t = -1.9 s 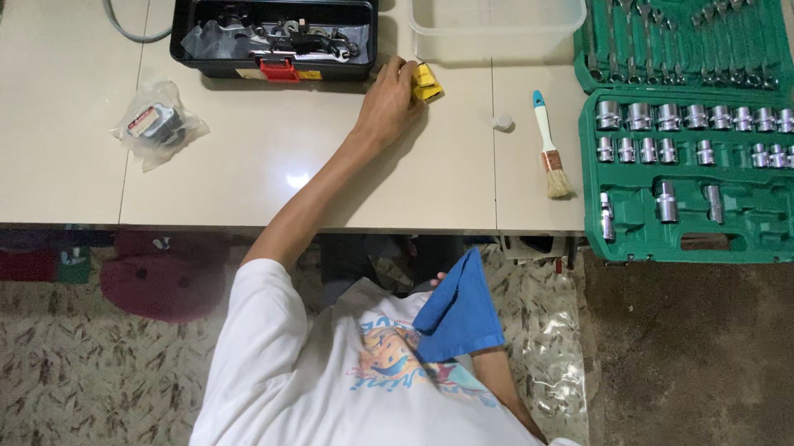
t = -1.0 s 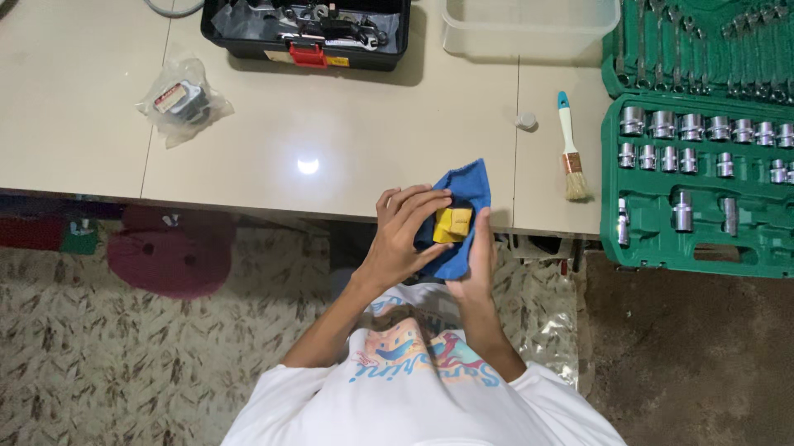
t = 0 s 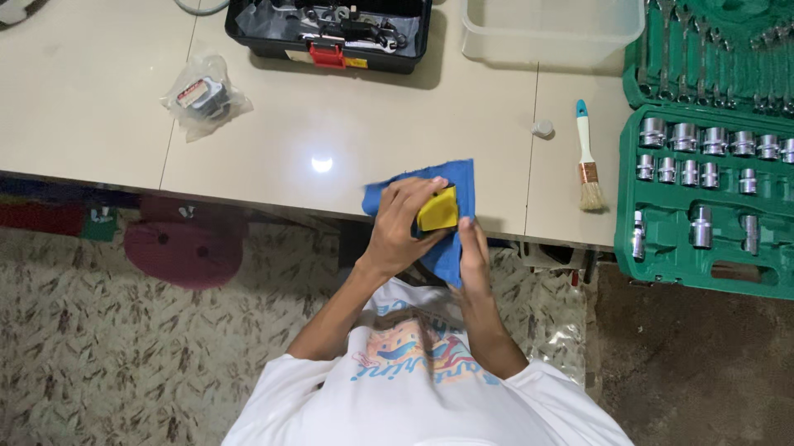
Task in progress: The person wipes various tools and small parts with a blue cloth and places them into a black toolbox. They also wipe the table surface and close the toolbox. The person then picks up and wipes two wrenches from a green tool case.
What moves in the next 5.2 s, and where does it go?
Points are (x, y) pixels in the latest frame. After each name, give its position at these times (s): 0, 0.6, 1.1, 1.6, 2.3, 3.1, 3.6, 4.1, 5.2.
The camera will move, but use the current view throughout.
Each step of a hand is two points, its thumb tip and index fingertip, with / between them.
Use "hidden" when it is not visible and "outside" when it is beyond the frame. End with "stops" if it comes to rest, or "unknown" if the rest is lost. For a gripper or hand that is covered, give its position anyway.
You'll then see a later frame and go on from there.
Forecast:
blue cloth: (444, 204) (443, 219) (462, 212) (501, 221) (539, 229) (485, 204) (483, 195) (473, 210) (449, 216)
yellow plastic block: (438, 211) (409, 205) (316, 48) (305, 38) (288, 22) stops
small white round cap: (543, 129) (543, 129) (543, 129) (543, 129) (534, 142) (465, 198) (385, 12) (410, 24) (410, 24)
part in clear plastic bag: (205, 98) (205, 98) (205, 98) (205, 98) (205, 98) (205, 98) (205, 98) (220, 83) (431, 194)
left hand: (443, 225)/(437, 181) (430, 219)/(419, 172) (337, 70)/(290, 34) (303, 10)/outside (517, 160)/(537, 134) (464, 211)/(467, 186) (387, 15)/outside (230, 73)/(181, 40) (424, 229)/(422, 177)
right hand: (461, 224)/(446, 210) (477, 211)/(455, 199) (524, 201)/(494, 183) (554, 220)/(530, 197) (578, 240)/(565, 210) (493, 206)/(488, 198) (525, 202)/(506, 178) (505, 215)/(488, 195) (425, 240)/(430, 228)

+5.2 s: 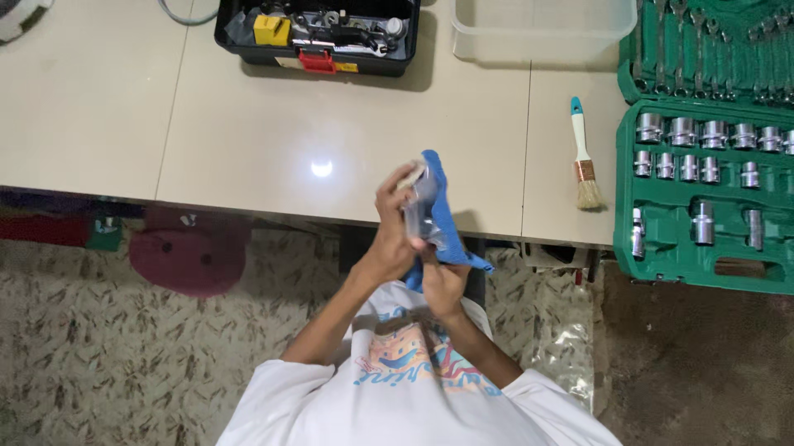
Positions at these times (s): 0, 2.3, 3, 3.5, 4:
blue cloth: (444, 221) (496, 204) (574, 237) (520, 198) (529, 212)
part in clear plastic bag: (419, 204) (323, 16) stops
white-handled paintbrush: (583, 155) (583, 155) (572, 155) (504, 198) (483, 244)
right hand: (421, 245)/(425, 233) (531, 208)/(515, 190) (615, 251)/(603, 220) (556, 213)/(543, 181) (563, 195)/(539, 193)

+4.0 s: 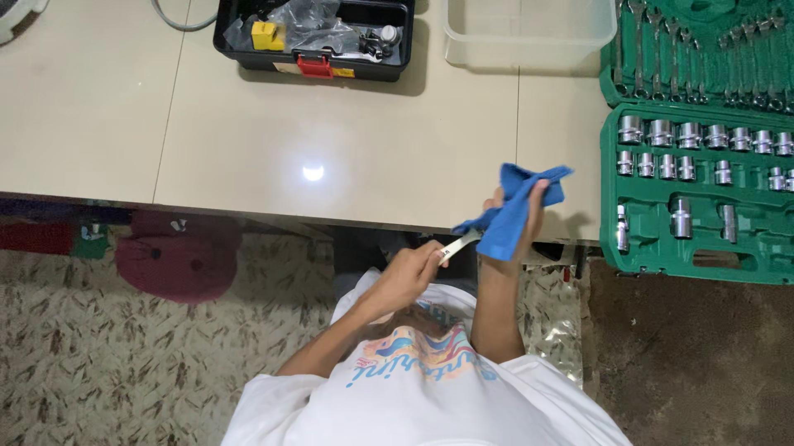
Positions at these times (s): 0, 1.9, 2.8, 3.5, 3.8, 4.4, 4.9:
blue cloth: (514, 208) (490, 162) (490, 162) (490, 162) (490, 162) (495, 163) (500, 164)
white-handled paintbrush: (469, 238) hidden (326, 43) (313, 46) (313, 46) (316, 54) (323, 59)
left hand: (438, 254)/(439, 264) (272, 14)/(269, 10) (284, 48)/(292, 28) (468, 297)/(494, 287) (451, 253)/(468, 247) (298, 74)/(288, 48) (329, 83)/(320, 51)
right hand: (544, 189)/(522, 188) (662, 370)/(651, 366) (428, 166)/(422, 155) (413, 177)/(401, 171) (440, 164)/(429, 161) (443, 188)/(458, 158) (449, 182)/(456, 161)

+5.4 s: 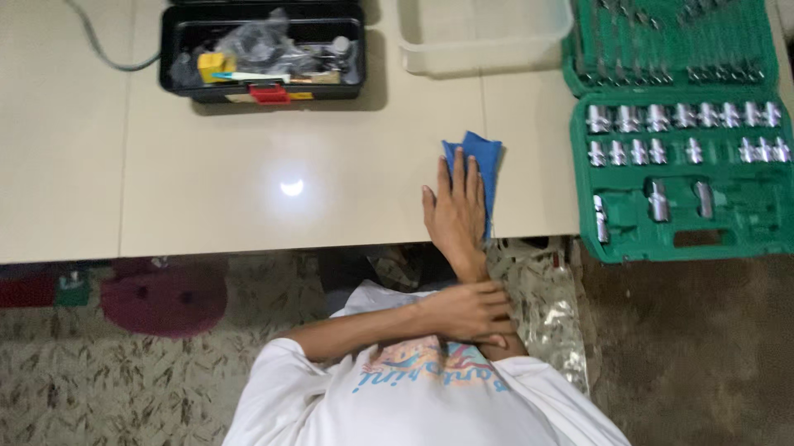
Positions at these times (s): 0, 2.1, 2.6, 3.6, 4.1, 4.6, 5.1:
blue cloth: (479, 167) (529, 182) stops
black toolbox with red latch: (263, 53) (263, 53) (278, 61) (266, 84) (262, 88) (255, 104) (252, 112)
right hand: (425, 189)/(444, 157) (453, 170)/(455, 146) (327, 6)/outside outside (353, 54)/(371, 17) (341, 128)/(366, 73) (305, 150)/(295, 90)

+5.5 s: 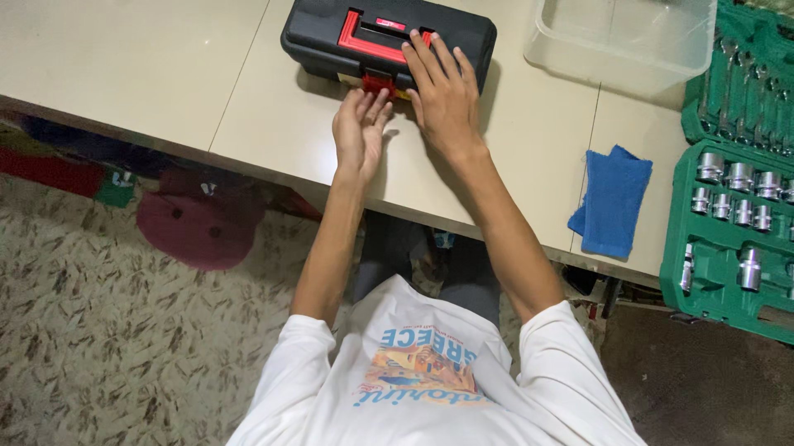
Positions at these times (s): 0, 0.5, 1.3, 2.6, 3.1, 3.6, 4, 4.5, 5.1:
blue cloth: (613, 202) (613, 202) (613, 202) (613, 202) (613, 202) (624, 208) (595, 208) (618, 204) (618, 204)
black toolbox with red latch: (387, 47) (390, 48) (385, 49) outside outside stops
large steel combination wrench: (707, 77) (707, 77) (707, 77) (707, 77) (707, 77) (707, 77) (707, 77) (710, 81) (728, 83)
left hand: (363, 89)/(370, 87) (364, 90)/(355, 76) (374, 87)/(385, 34) outside (476, 33)/outside (540, 77)/(596, 32) (547, 72)/(593, 23) (545, 63)/(580, 7) (549, 68)/(587, 9)
right hand: (413, 92)/(409, 43) (412, 94)/(412, 45) (408, 94)/(407, 49) (456, 100)/(463, 74) (545, 128)/(550, 110) (593, 157)/(617, 136) (623, 142)/(634, 138) (697, 113)/(700, 113) (700, 119)/(722, 113)

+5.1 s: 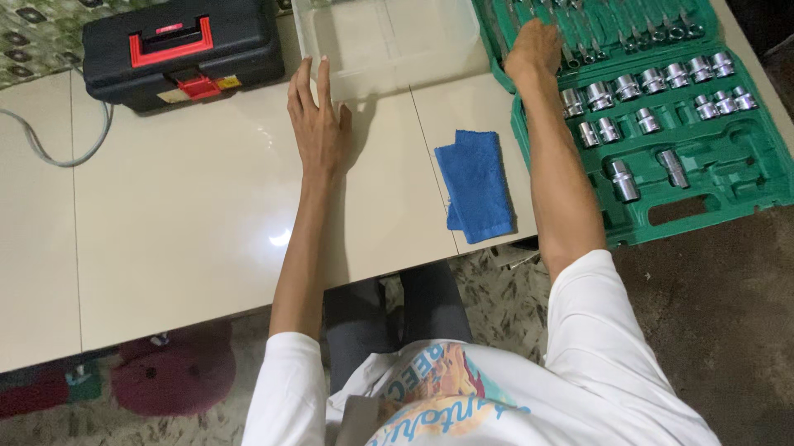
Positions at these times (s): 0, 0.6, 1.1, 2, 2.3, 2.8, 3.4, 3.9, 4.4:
blue cloth: (475, 186) (475, 186) (475, 186) (475, 186) (460, 185) (323, 234) (322, 245) (358, 230) (327, 265)
large steel combination wrench: (512, 20) (498, 31) (514, 23) (305, 191) (282, 237) (347, 254) (340, 278) (341, 291) (345, 285)
left hand: (340, 111)/(323, 60) (340, 113)/(321, 62) (337, 109)/(318, 61) (312, 218)/(330, 219) (278, 256)/(297, 264) (341, 276)/(354, 288) (336, 294)/(348, 306) (332, 312)/(340, 333) (343, 308)/(349, 321)
right hand: (511, 61)/(525, 46) (521, 55)/(523, 49) (512, 36)/(525, 43) (410, 237)/(413, 224) (439, 200)/(445, 187) (359, 227)/(346, 237) (331, 244)/(326, 232) (390, 215)/(366, 215) (331, 286)/(328, 250)

